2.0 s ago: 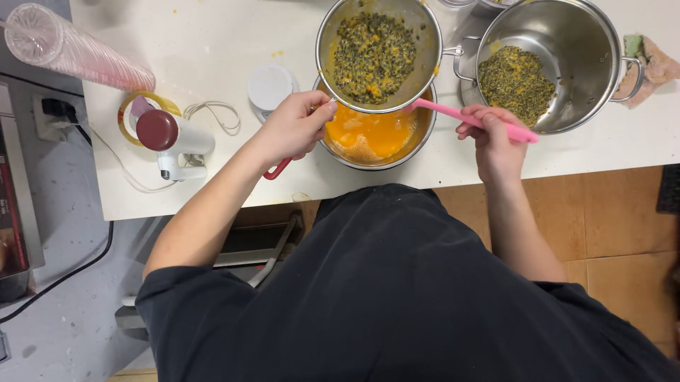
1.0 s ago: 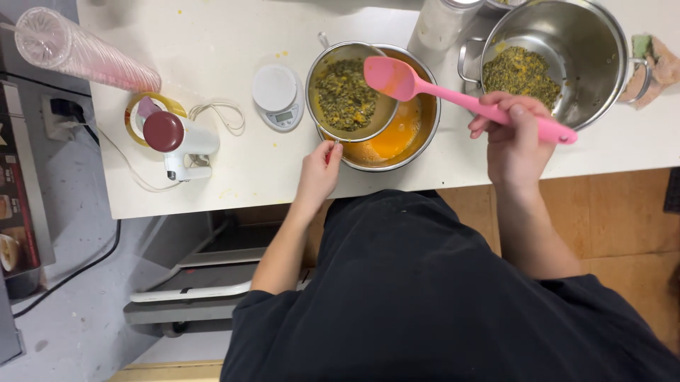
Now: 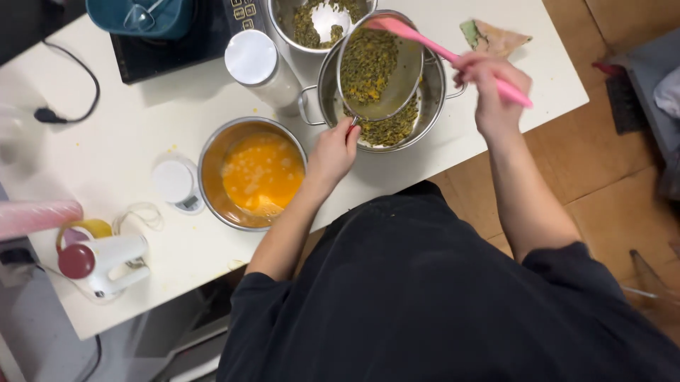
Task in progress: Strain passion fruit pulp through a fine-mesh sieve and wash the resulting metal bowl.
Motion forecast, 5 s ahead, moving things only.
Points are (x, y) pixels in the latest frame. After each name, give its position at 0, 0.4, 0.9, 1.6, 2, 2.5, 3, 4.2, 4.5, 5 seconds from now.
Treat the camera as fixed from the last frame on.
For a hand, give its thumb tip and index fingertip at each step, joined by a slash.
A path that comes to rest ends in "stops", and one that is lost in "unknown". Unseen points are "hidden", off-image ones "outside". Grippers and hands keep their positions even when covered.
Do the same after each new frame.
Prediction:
fine-mesh sieve with red handle: (379, 67) (396, 27) (390, 21) (388, 16) (387, 22) (390, 19) (393, 14) (398, 16) stops
pink silicone spatula: (446, 55) (460, 36) outside (457, 9) outside outside outside (471, 26) (462, 9) (475, 20)
left hand: (358, 128)/(353, 124) (356, 92)/(356, 85) (364, 92)/(361, 88) (369, 78)/(359, 83) (370, 79)/(360, 87) (372, 80)/(365, 83) (373, 75)/(367, 77) (370, 72)/(360, 76) stops
right hand: (480, 68)/(468, 79) (467, 23)/(461, 33) (465, 2)/(459, 3) (469, 19)/(468, 16) outside outside (472, 28)/(465, 18) (480, 37)/(473, 33) (474, 23)/(469, 19) (484, 26)/(477, 23)

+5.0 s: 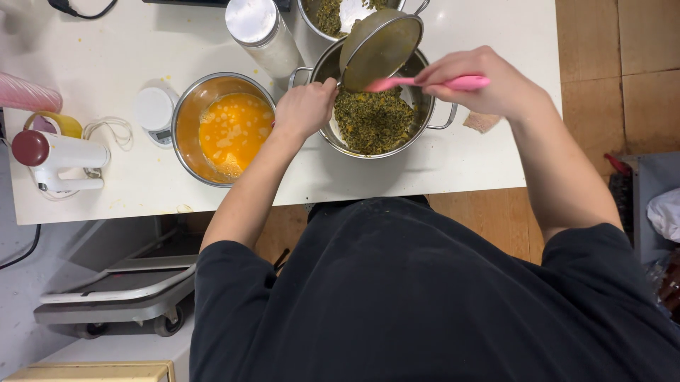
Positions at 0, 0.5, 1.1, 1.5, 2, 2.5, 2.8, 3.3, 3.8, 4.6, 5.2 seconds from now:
fine-mesh sieve with red handle: (380, 49) (373, 42) (363, 41) (370, 45) (357, 52) (350, 67) (355, 70) (362, 64) (359, 56) (360, 44) (365, 47)
pink silicone spatula: (425, 82) (431, 87) (436, 101) (456, 99) (448, 118) (467, 115) (442, 110) (442, 92) (436, 85) (422, 92) (405, 107)
left hand: (335, 92)/(326, 94) (334, 90)/(324, 92) (340, 93)/(335, 90) (342, 101)/(336, 99) (334, 112)/(330, 109) (334, 123)/(332, 123) (337, 126)/(334, 125) (340, 121)/(336, 119) (338, 112)/(334, 112) (349, 106)/(347, 103) (347, 110)/(344, 110)
right hand: (432, 90)/(427, 86) (435, 101)/(430, 95) (451, 105)/(443, 101) (470, 103)/(462, 100) (459, 125)/(450, 121) (493, 122)/(480, 120) (464, 118)/(458, 118) (464, 105)/(455, 103) (453, 105)/(448, 106) (472, 104)/(460, 103) (448, 109)/(438, 111)

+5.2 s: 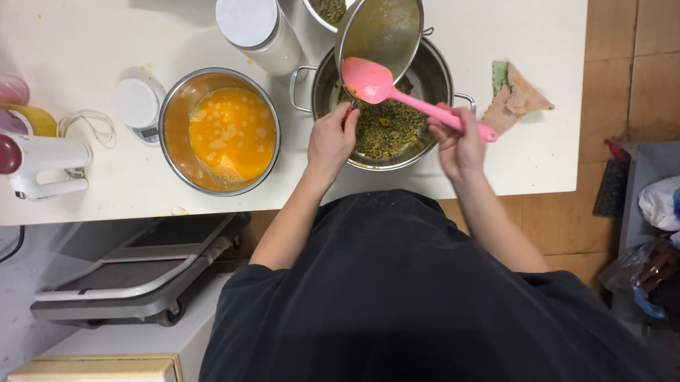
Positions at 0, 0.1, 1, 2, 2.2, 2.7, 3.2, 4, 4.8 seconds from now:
fine-mesh sieve with red handle: (379, 39) (377, 39) (353, 64) (372, 63) (383, 65) (388, 63) (380, 57) (385, 55) (370, 61)
pink silicone spatula: (418, 104) (418, 99) (440, 134) (423, 143) (417, 122) (455, 105) (464, 140) (443, 138) (447, 158)
left hand: (357, 111)/(352, 110) (355, 111)/(353, 109) (340, 119)/(340, 116) (348, 116)/(344, 113) (353, 117)/(350, 110) (350, 112)/(349, 101) (349, 101)/(347, 92) (365, 97)/(364, 89) (351, 105)/(348, 94)
right hand: (465, 110)/(454, 111) (470, 112)/(460, 114) (481, 156)/(467, 154) (436, 187)/(424, 173) (429, 168)/(427, 156) (472, 132)/(470, 126) (480, 165)/(476, 160) (468, 153)/(459, 145) (486, 164)/(477, 159)

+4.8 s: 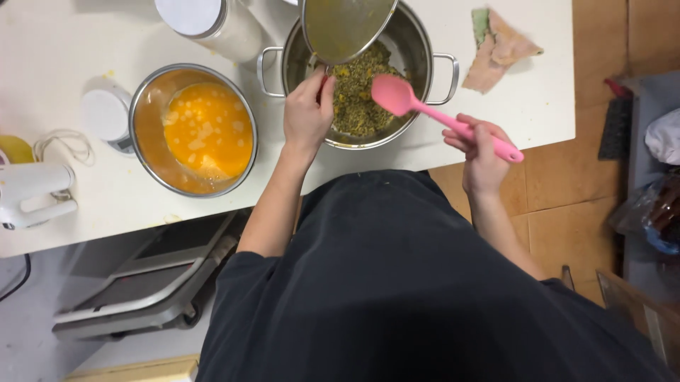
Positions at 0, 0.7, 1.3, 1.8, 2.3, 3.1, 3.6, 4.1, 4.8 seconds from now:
fine-mesh sieve with red handle: (346, 21) (351, 25) (345, 15) (329, 49) (348, 60) (341, 52) (356, 35) (358, 30) (360, 28)
pink silicone spatula: (444, 120) (446, 132) (482, 101) outside hidden hidden outside (542, 42) (575, 6)
steel mixing bowl for pulp: hidden hidden outside outside outside outside outside (404, 7) (394, 5)
left hand: (332, 75)/(327, 63) (334, 87)/(331, 79) (331, 80)/(328, 92) (312, 112)/(309, 116) (325, 116)/(320, 118) (336, 115)/(334, 121) (346, 97)/(344, 105) (346, 95)/(344, 104) (348, 88)/(341, 99)
right hand: (488, 121)/(477, 117) (481, 148)/(473, 155) (561, 101)/(533, 113) outside outside outside outside (523, 12)/(526, 25) outside

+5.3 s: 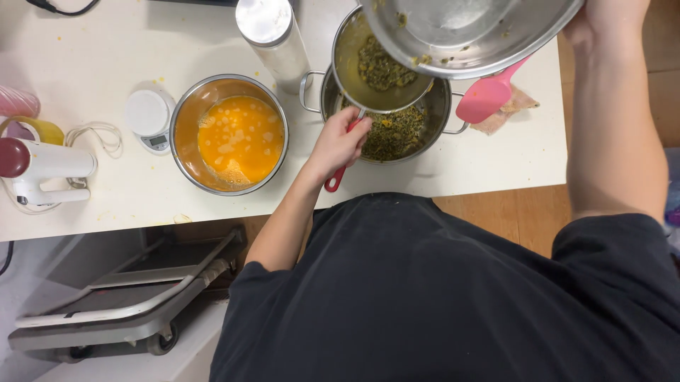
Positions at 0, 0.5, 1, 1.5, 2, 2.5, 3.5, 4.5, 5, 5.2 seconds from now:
fine-mesh sieve with red handle: (380, 66) (343, 105) (362, 110) (342, 111) (268, 151) (199, 145) (195, 149) (199, 156) stops
pink silicone spatula: (519, 51) (488, 42) (468, 36) outside (298, 126) (236, 143) (227, 148) (224, 173) (225, 175) (232, 173)
steel mixing bowl for pulp: (425, 14) outside outside outside outside outside hidden hidden hidden hidden
left hand: (369, 121)/(364, 131) (330, 163)/(329, 172) (343, 157)/(345, 166) (336, 167)/(336, 173) (278, 200)/(280, 204) (204, 199)/(203, 205) (196, 199)/(197, 201) (197, 205)/(194, 208) stops

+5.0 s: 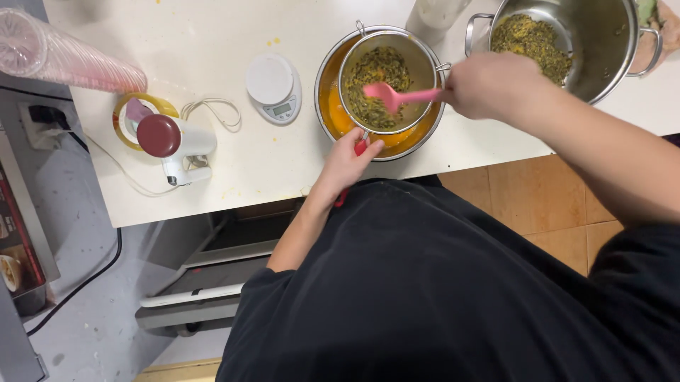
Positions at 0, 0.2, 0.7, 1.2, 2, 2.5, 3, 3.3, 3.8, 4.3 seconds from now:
fine-mesh sieve with red handle: (388, 83) (383, 85) (380, 78) (390, 83) (379, 76) (381, 70) (386, 75) (388, 73) (396, 79) (395, 76)
pink silicone spatula: (427, 95) (437, 92) (417, 88) (425, 94) (414, 88) (432, 86) (434, 62) (467, 65) (432, 87) (427, 92)
left hand: (376, 143)/(365, 149) (372, 141)/(365, 146) (371, 137)/(363, 145) (377, 141)/(371, 144) (377, 135)/(366, 143) (378, 132)/(366, 138) (379, 135)/(372, 136) (380, 133)/(372, 138) (385, 134)/(376, 140) (384, 130)/(382, 128)
right hand: (441, 95)/(460, 98) (444, 92)/(471, 94) (434, 96)/(453, 97) (445, 91)/(459, 91) (454, 93)/(448, 84) (446, 86)/(466, 93) (445, 76)/(473, 77) (484, 78)/(503, 89) (452, 89)/(471, 92) (453, 94)/(470, 94)

